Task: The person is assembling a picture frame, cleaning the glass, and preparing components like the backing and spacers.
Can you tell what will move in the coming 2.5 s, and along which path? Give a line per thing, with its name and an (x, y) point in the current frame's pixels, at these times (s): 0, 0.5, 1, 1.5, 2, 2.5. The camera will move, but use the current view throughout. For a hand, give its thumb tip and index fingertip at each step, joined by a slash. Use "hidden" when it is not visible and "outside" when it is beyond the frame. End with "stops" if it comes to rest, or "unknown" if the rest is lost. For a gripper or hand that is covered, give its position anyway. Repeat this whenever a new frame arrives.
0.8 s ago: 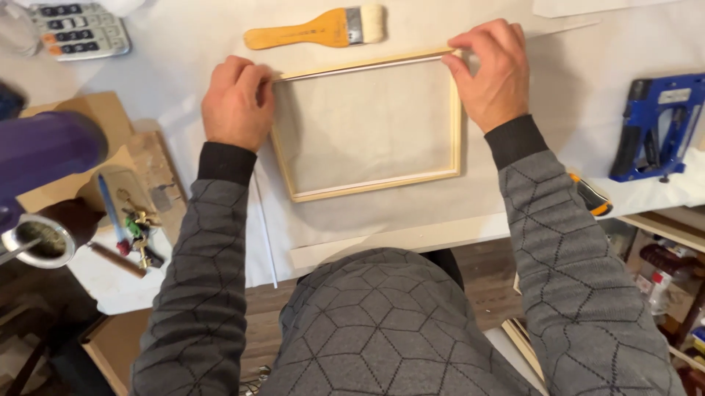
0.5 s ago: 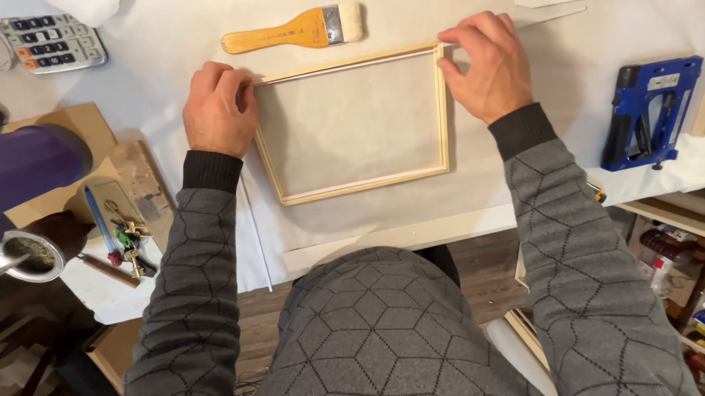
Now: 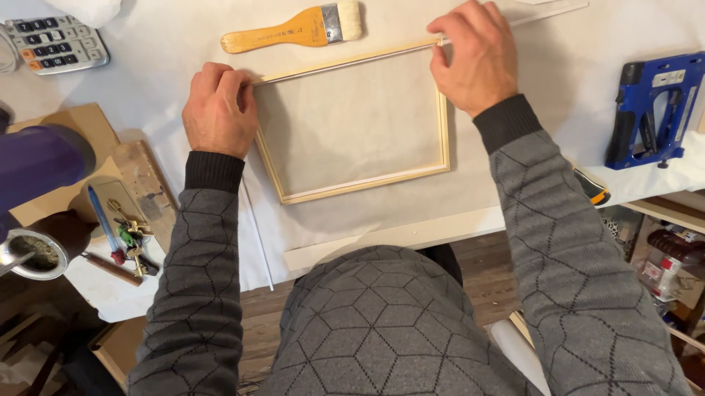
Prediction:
short white spacer strip: (365, 181) (365, 181) (371, 181) (390, 200) (355, 258) (388, 241)
orange and black utility knife: (592, 188) (592, 188) (592, 188) (592, 188) (558, 181) (536, 239)
left hand: (248, 86)/(245, 82) (292, 155)/(290, 155) (311, 203)/(305, 206) (392, 222)/(393, 204) (420, 254)/(435, 243) (424, 247)/(438, 236)
right hand: (447, 46)/(443, 38) (448, 161)/(454, 160) (446, 177)/(457, 170) (459, 188)/(471, 184) (543, 200)/(571, 174) (532, 250)/(537, 237)

